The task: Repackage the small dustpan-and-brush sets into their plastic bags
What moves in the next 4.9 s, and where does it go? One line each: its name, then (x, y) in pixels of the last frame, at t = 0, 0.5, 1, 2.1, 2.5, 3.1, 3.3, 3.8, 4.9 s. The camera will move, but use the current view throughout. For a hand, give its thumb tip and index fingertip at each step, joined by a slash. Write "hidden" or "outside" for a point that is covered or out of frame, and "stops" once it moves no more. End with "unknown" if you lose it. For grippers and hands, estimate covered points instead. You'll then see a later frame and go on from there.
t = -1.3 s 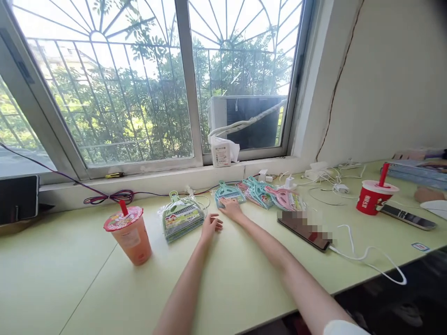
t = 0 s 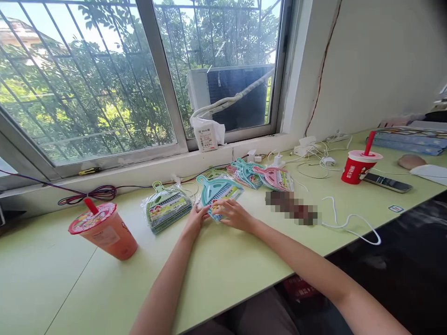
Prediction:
teal dustpan: (218, 193) (212, 189) (221, 194) (224, 195) (220, 199) (217, 205) (218, 203) (227, 190) (208, 196)
small teal brush: (218, 193) (212, 189) (222, 194) (225, 195) (221, 199) (218, 205) (218, 203) (228, 190) (210, 197)
colorful paper label: (226, 198) (221, 194) (228, 199) (232, 200) (230, 201) (225, 205) (226, 204) (235, 193) (231, 208)
clear plastic bag: (218, 195) (211, 191) (221, 196) (226, 195) (223, 198) (214, 206) (212, 206) (189, 199) (181, 213)
stack of bagged green dustpan sets: (168, 208) (168, 208) (168, 208) (164, 194) stops
left hand: (211, 207)/(208, 203) (209, 205)/(206, 200) (212, 206)/(215, 205) (177, 202)/(167, 191) (183, 196)/(170, 184) (204, 211)/(204, 217) (204, 211)/(206, 214) (173, 202)/(176, 202) (200, 205)/(198, 206)
right hand: (223, 220)/(213, 216) (230, 197)/(229, 202) (232, 197)/(234, 195) (236, 196)/(238, 195) (234, 197)/(235, 195) (228, 201)/(229, 197) (229, 199)/(229, 195) (239, 191)/(240, 188) (231, 201)/(231, 200)

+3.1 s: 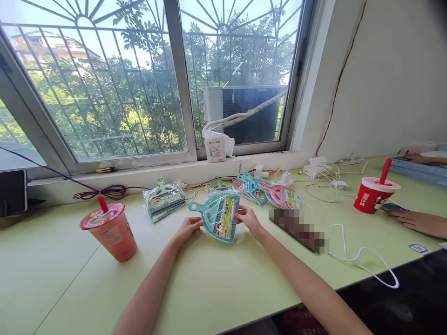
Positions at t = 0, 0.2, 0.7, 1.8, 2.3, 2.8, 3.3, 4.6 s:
teal dustpan: (219, 216) (219, 214) (230, 202) (210, 206) (194, 202) (204, 205) (218, 215) (209, 225)
small teal brush: (219, 216) (220, 214) (231, 202) (212, 207) (196, 203) (206, 207) (223, 218) (247, 227)
colorful paper label: (227, 218) (228, 217) (238, 207) (232, 221) (257, 227) (257, 227) (257, 227) hidden
clear plastic bag: (216, 218) (213, 217) (192, 207) (184, 222) stops
left hand: (205, 221)/(204, 227) (205, 220)/(207, 224) (176, 208)/(179, 208) (202, 214)/(200, 215) (187, 213)/(186, 212) (197, 214)/(195, 212) (211, 221)/(208, 211) (193, 214)/(191, 219)
right hand: (230, 214)/(231, 209) (232, 212)/(232, 208) (242, 205)/(244, 201) (233, 213)/(234, 213) (218, 240)/(213, 223) (231, 200)/(226, 194) (222, 208)/(226, 208) (254, 213)/(249, 212)

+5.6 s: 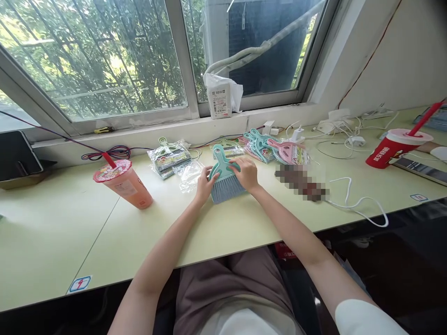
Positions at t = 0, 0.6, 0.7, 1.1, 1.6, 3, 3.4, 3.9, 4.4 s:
teal dustpan: (226, 181) (224, 184) (224, 185) (220, 173) (208, 166) (215, 165) (215, 165) (213, 165) (217, 165)
small teal brush: (225, 178) (224, 180) (223, 181) (220, 173) (210, 166) (216, 165) (216, 165) (214, 165) (218, 165)
colorful paper label: hidden hidden hidden hidden (249, 156) (226, 172) (234, 168) (225, 168) (227, 172)
left hand: (218, 173)/(216, 169) (218, 173)/(216, 178) (217, 173)/(217, 176) (213, 174)/(213, 171) (205, 169)/(201, 167) (216, 175)/(209, 164) (217, 176)/(210, 165) (215, 173)/(210, 165) (220, 179)/(212, 166)
right hand: (230, 166)/(229, 161) (224, 171)/(227, 168) (224, 171)/(227, 168) (239, 168)/(238, 163) (249, 159)/(249, 159) (228, 171)/(230, 166) (232, 168)/(234, 168) (229, 164)/(237, 162) (227, 169)/(235, 170)

